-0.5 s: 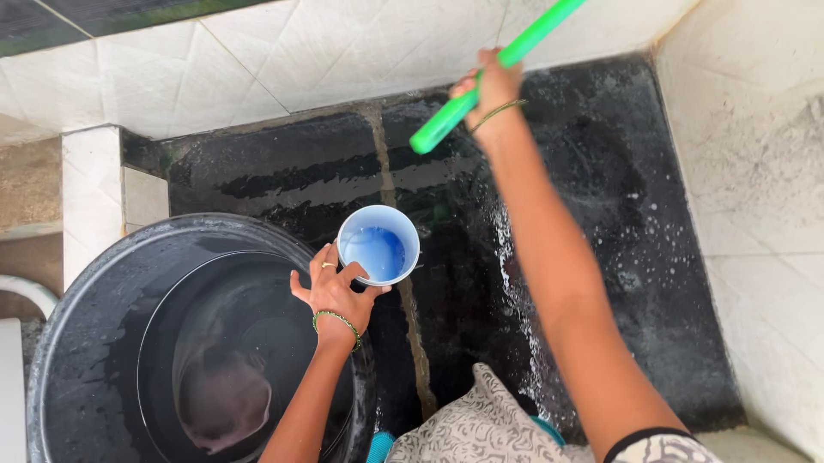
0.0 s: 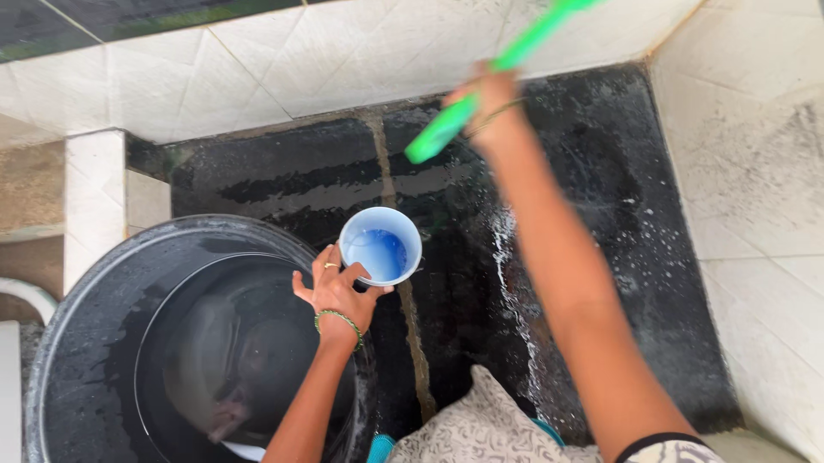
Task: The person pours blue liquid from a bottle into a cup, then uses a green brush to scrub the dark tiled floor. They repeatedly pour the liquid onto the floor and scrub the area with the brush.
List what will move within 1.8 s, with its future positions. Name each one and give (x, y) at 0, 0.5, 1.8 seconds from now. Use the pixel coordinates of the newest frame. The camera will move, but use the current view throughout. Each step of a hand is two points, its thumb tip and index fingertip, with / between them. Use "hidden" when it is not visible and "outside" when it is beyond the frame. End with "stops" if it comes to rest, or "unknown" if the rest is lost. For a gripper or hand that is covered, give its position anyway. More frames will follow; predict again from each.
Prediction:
green long-handled scrub brush: (505, 62) (471, 78) (458, 102)
right hand: (456, 82)/(467, 81) (437, 107)/(453, 105) (436, 122)/(446, 121)

